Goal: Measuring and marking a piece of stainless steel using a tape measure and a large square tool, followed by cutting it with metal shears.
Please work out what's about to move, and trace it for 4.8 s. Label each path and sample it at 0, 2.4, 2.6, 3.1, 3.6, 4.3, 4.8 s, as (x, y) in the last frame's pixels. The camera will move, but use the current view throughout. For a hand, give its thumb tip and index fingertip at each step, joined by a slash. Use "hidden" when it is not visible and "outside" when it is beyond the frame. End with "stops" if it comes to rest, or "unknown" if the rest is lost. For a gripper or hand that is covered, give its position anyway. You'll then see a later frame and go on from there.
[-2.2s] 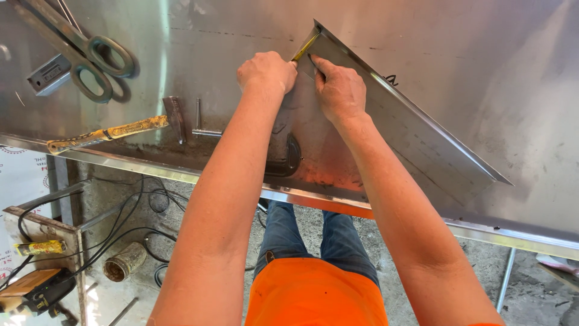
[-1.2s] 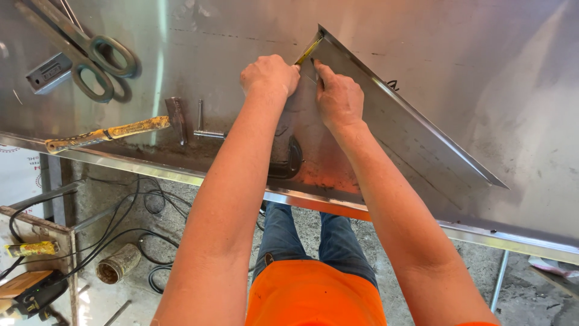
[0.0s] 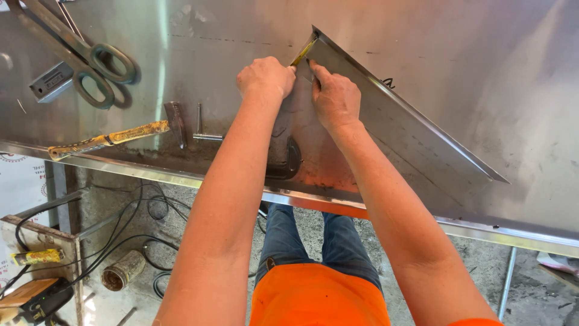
black tape measure with yellow blade: (290, 71) outside outside outside (369, 224) (316, 128) (319, 121)
thin metal scriber: (308, 62) hidden hidden (376, 153) (376, 153) (374, 95) (393, 60)
right hand: (315, 81)/(311, 65) outside outside outside/(578, 262) (383, 187)/(382, 186) (363, 103)/(372, 98) (381, 69)/(380, 59)

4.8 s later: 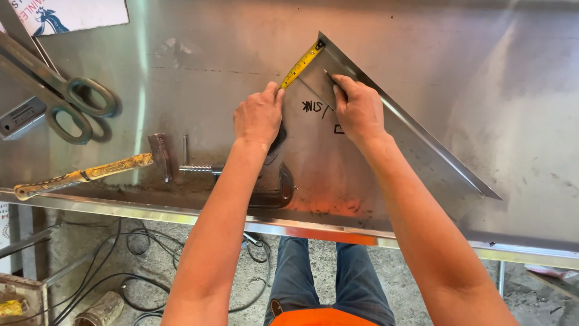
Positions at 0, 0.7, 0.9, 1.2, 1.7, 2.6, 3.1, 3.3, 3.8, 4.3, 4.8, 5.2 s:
black tape measure with yellow blade: (276, 140) (290, 126) (294, 125) (296, 126) (296, 127) (293, 122) (294, 123) (293, 123) (291, 124) stops
thin metal scriber: (332, 79) (323, 79) (310, 77) (307, 74) (306, 73) (301, 83) (307, 79) (307, 70) (305, 60) (307, 70) (300, 68) (300, 69)
left hand: (282, 90)/(273, 95) (292, 77)/(286, 81) (295, 74)/(289, 79) (294, 75)/(289, 81) (294, 77)/(289, 82) (289, 75)/(285, 78) (289, 76)/(286, 79) (289, 75)/(285, 79) (286, 76)/(282, 80) (289, 74)/(283, 84) stops
right hand: (336, 87)/(334, 76) (327, 91)/(324, 81) (318, 89)/(309, 77) (317, 91)/(308, 77) (316, 92)/(307, 78) (319, 105)/(308, 87) (317, 95)/(310, 83) (317, 86)/(309, 73) (315, 83)/(307, 54) (312, 79)/(300, 57) (308, 84)/(303, 73) (307, 83)/(302, 72)

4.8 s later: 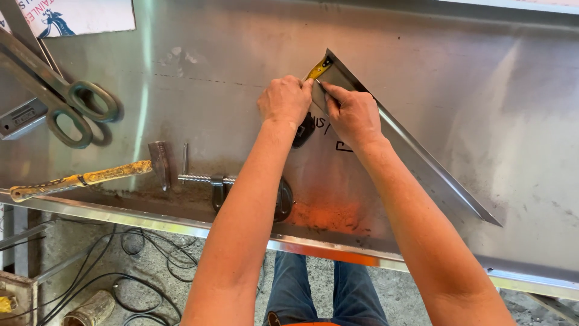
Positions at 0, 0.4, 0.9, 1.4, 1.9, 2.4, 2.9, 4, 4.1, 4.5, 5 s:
black tape measure with yellow blade: (305, 130) (304, 132) (304, 132) (303, 128) (303, 131) (299, 128) (297, 185) (375, 244) stops
thin metal scriber: (322, 86) (322, 87) (320, 85) (322, 92) (320, 85) (324, 92) (496, 239) (435, 241) (426, 229) (407, 211) (404, 210)
left hand: (311, 79)/(299, 89) (310, 80)/(297, 91) (310, 79)/(298, 90) (309, 78)/(298, 87) (308, 79)/(297, 88) (305, 79)/(294, 88) (310, 136)/(298, 148) (393, 201)/(374, 205) stops
right hand: (327, 95)/(323, 84) (326, 94)/(322, 83) (325, 93)/(320, 85) (332, 99)/(325, 92) (326, 94)/(323, 88) (334, 97)/(333, 98) (485, 239)/(486, 235) (438, 254)/(440, 236) (429, 242)/(430, 227) (410, 226)/(410, 210) (407, 224)/(406, 209)

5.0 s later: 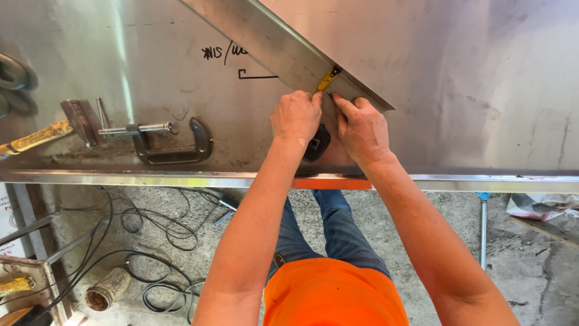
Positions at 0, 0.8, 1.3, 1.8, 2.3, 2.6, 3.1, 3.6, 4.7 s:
black tape measure with yellow blade: (318, 143) (317, 143) (317, 142) (316, 143) (313, 142) (297, 149) (210, 120) (156, 80) (135, 82)
thin metal scriber: (333, 97) (331, 94) (332, 95) (332, 97) (337, 101) (341, 109) (293, 118) (196, 22) (179, 28)
left hand: (320, 92)/(312, 104) (320, 91)/(311, 105) (318, 90)/(308, 104) (318, 93)/(311, 105) (314, 92)/(307, 105) (306, 100)/(298, 110) (202, 68)/(191, 71) (145, 39)/(141, 46) outside
right hand: (338, 111)/(335, 95) (337, 112)/(336, 98) (336, 109)/(335, 95) (332, 112)/(335, 97) (333, 124)/(344, 110) (345, 115)/(342, 106) (290, 126)/(294, 115) (200, 28)/(203, 22) (181, 29)/(183, 24)

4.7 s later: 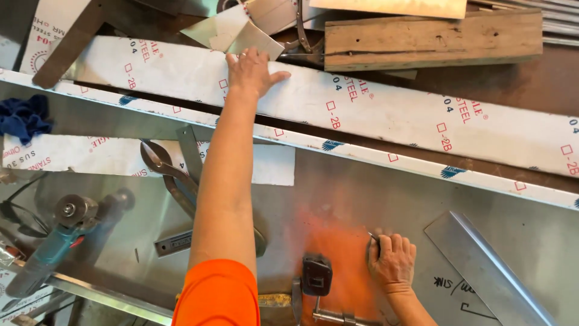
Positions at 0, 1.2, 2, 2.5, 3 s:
thin metal scriber: (374, 239) (375, 239) (371, 234) (374, 221) (383, 212)
left hand: (289, 76)/(265, 61) (198, 57)/(194, 54) (225, 78)/(214, 70) (134, 293)/(129, 301) outside
right hand: (375, 241)/(380, 240) (376, 241)/(381, 236) (372, 239)/(378, 236) (375, 228)/(382, 228) (380, 216)/(389, 214)

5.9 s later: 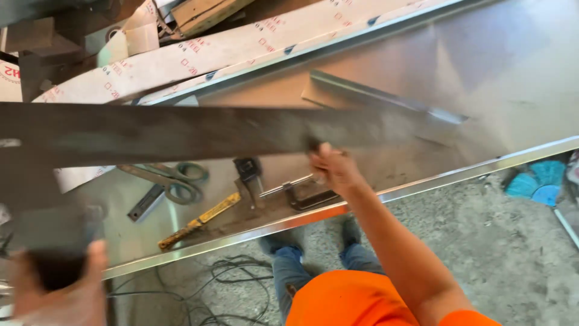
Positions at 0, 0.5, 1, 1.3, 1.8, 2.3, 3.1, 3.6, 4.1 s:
thin metal scriber: (318, 170) (468, 195) (472, 99) (465, 77) (456, 47) (474, 63) (506, 93) (503, 89) (509, 87)
bent stainless steel strip: (380, 101) (380, 101) (381, 93) (363, 91) (393, 70) (438, 60) stops
large rusty L-shaped square: (199, 132) (445, 143) (418, 124) (426, 114) (410, 86) (439, 72) (471, 55) (446, 66) (439, 57)
black C-clamp: (312, 197) (312, 197) (312, 197) (312, 197) (312, 197) (312, 197) (347, 191) (394, 165) (394, 165)
left hand: (112, 280)/(69, 278) (318, 186)/(287, 175) (335, 188)/(304, 188) (341, 181)/(309, 179) (330, 159)/(302, 159) (317, 166)/(288, 162) (339, 196)/(332, 206) (350, 160)/(336, 164) (353, 95)/(327, 91)
right hand: (319, 145)/(324, 154) (471, 157)/(467, 164) (455, 112)/(452, 108) (430, 91)/(427, 93) (449, 59)/(451, 50) (500, 107)/(504, 76) (492, 104)/(500, 80) (488, 103)/(496, 80) (494, 103)/(506, 80)

